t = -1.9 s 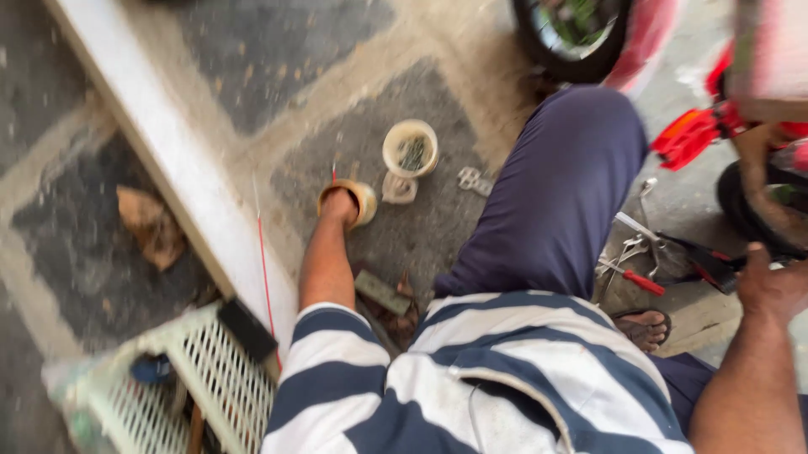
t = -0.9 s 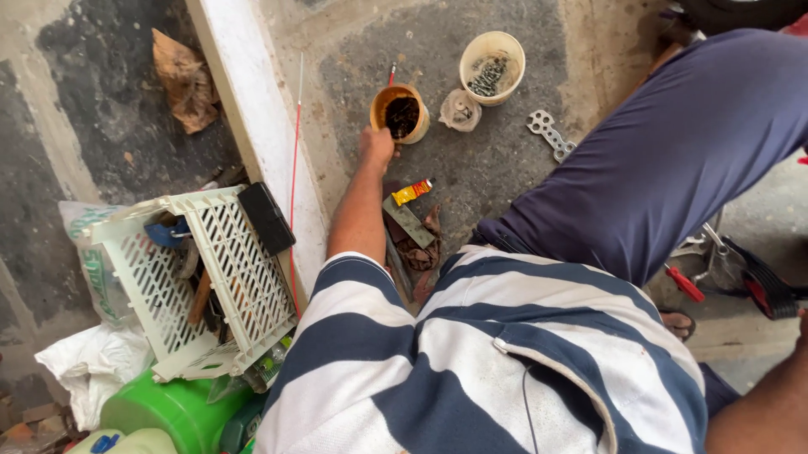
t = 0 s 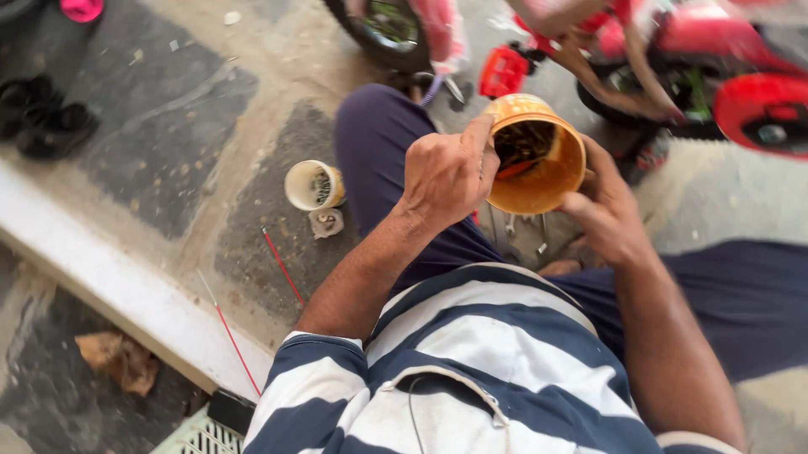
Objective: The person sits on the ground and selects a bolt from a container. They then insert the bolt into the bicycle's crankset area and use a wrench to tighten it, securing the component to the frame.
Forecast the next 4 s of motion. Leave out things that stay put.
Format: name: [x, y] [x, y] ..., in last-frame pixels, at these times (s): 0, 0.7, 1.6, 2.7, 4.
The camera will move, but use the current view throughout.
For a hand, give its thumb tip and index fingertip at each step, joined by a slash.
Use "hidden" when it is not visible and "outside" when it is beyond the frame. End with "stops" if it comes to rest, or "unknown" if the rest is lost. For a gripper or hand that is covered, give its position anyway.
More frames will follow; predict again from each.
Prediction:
orange-stained plastic tub of bolts: [530, 154] [581, 151] [584, 153] [602, 152] [584, 150]
left hand: [487, 144]/[489, 118] [491, 117]/[532, 131] [493, 125]/[524, 137] [506, 127]/[524, 140] [487, 127]/[526, 140]
right hand: [564, 195]/[568, 144] [570, 191]/[583, 158] [578, 194]/[577, 171] [570, 195]/[569, 181] [568, 204]/[563, 191]

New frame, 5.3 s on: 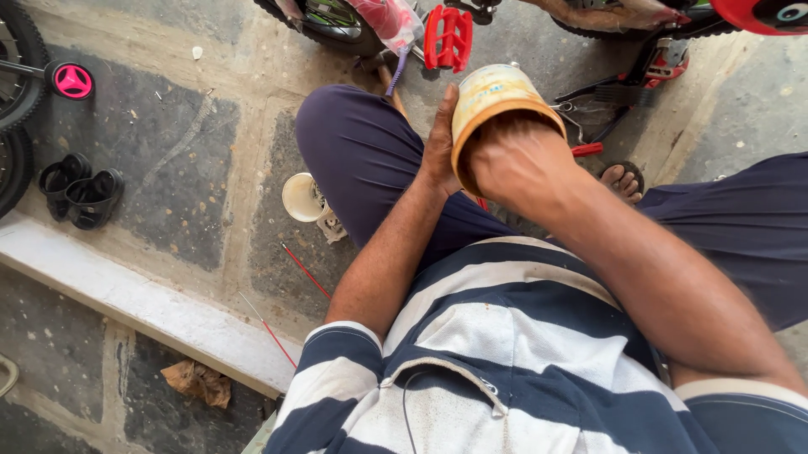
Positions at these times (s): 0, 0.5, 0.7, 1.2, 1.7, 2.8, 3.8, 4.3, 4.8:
orange-stained plastic tub of bolts: [506, 124] [508, 129] [507, 130] [513, 129] [485, 119] [490, 118] [507, 116] [508, 108] [502, 104]
left hand: [444, 90]/[495, 93] [448, 88]/[497, 93] [448, 88]/[496, 94] [448, 88]/[494, 90] [414, 85]/[470, 78] [413, 88]/[471, 76] [426, 92]/[469, 83] [423, 91]/[466, 80] [418, 89]/[460, 73]
right hand: [485, 165]/[484, 153] [512, 189]/[518, 182] [504, 187]/[506, 177] [545, 135]/[551, 104] [526, 153]/[517, 134] [525, 155]/[534, 118] [491, 130]/[496, 104] [489, 118]/[480, 94] [485, 117]/[466, 91]

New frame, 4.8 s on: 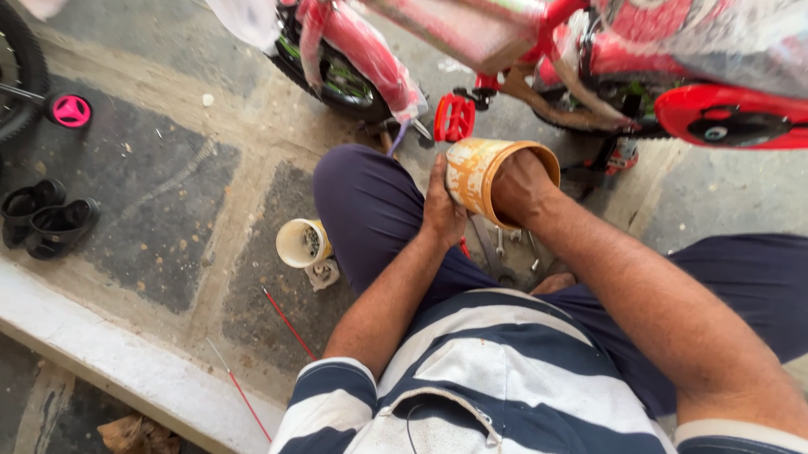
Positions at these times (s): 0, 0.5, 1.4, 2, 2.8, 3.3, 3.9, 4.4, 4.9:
orange-stained plastic tub of bolts: [500, 182] [501, 180] [493, 182] [498, 197] [504, 201] [509, 199] [512, 197] [503, 193] [496, 193]
left hand: [436, 157]/[469, 153] [436, 159]/[463, 154] [431, 161]/[465, 155] [433, 165]/[480, 160] [437, 167]/[483, 161] [442, 168]/[478, 165] [443, 166]/[477, 164] [436, 165]/[476, 161] [431, 162]/[477, 158]
right hand: [486, 189]/[473, 166] [493, 186]/[483, 169] [498, 192]/[496, 182] [554, 224]/[544, 210] [576, 204]/[588, 192] [519, 221]/[522, 219] [498, 205]/[494, 187] [517, 222]/[523, 213] [567, 242]/[570, 219]

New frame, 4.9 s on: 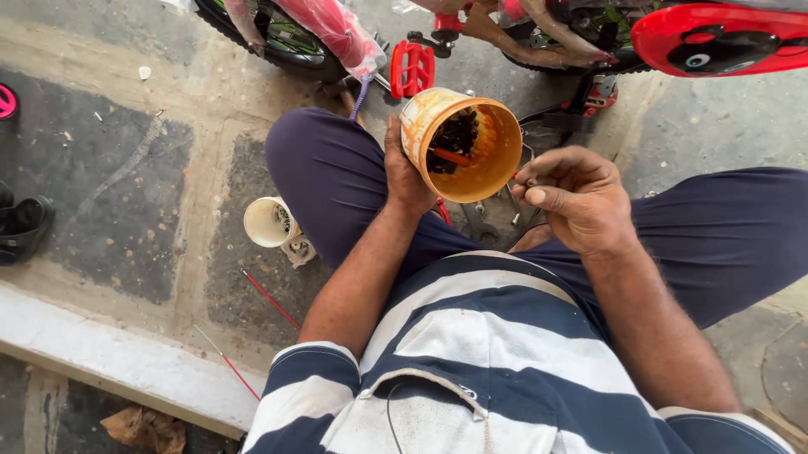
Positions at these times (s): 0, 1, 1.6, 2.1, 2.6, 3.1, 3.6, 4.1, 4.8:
orange-stained plastic tub of bolts: [462, 145] [476, 157] [476, 154] [470, 153] [464, 148] [458, 138] [459, 136] [453, 142] [449, 145]
small metal bolt: [530, 182] [512, 202] hidden hidden hidden hidden hidden hidden hidden
left hand: [387, 119]/[438, 108] [404, 124]/[452, 119] [405, 123]/[453, 120] [397, 126]/[444, 117] [391, 124]/[444, 112] [387, 125]/[437, 108] [390, 126]/[440, 110] [382, 126]/[443, 107] [382, 124]/[431, 111]
right hand: [539, 190]/[540, 164] [509, 205]/[516, 194] [480, 203]/[468, 194] [500, 219]/[496, 197] [498, 172]/[502, 139] [489, 171]/[514, 120] [499, 159]/[504, 120] [478, 155]/[502, 102] [481, 145]/[485, 101]

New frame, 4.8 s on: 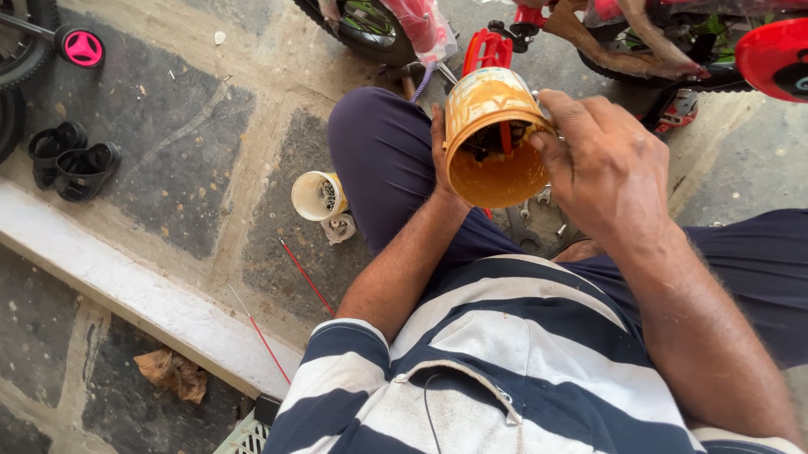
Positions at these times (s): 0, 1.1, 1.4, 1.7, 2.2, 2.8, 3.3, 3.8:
orange-stained plastic tub of bolts: [500, 136] [505, 134] [515, 135] [507, 133] [507, 128] [506, 126] [521, 129] [526, 134]
left hand: [434, 109]/[486, 101] [432, 108]/[497, 97] [441, 106]/[501, 102] [433, 110]/[493, 98] [428, 112]/[484, 95] [432, 112]/[491, 97] [444, 107]/[503, 97] [450, 111]/[500, 100]
right hand: [536, 137]/[547, 91] [527, 179]/[517, 157] [503, 172]/[497, 154] [519, 202]/[509, 186] [547, 163]/[571, 132] [551, 148]/[556, 119] [543, 163]/[543, 138] [494, 138]/[494, 119]

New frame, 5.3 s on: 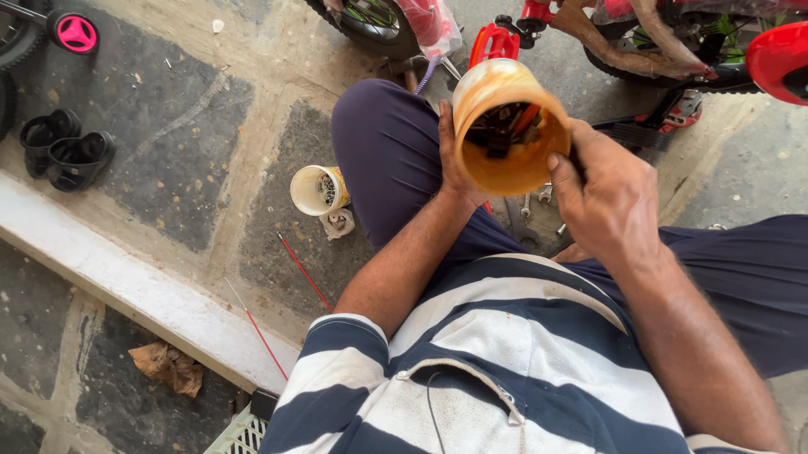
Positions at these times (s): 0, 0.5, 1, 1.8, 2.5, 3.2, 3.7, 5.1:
orange-stained plastic tub of bolts: [510, 127] [512, 125] [527, 133] [524, 134] [520, 136] [517, 125] [515, 123] [512, 133]
right hand: [552, 156]/[555, 124] [561, 117]/[571, 97] [525, 178]/[514, 154] [532, 210]/[525, 195] [516, 194]/[517, 193] [554, 169]/[591, 123] [557, 144]/[568, 106] [556, 136]/[547, 98]

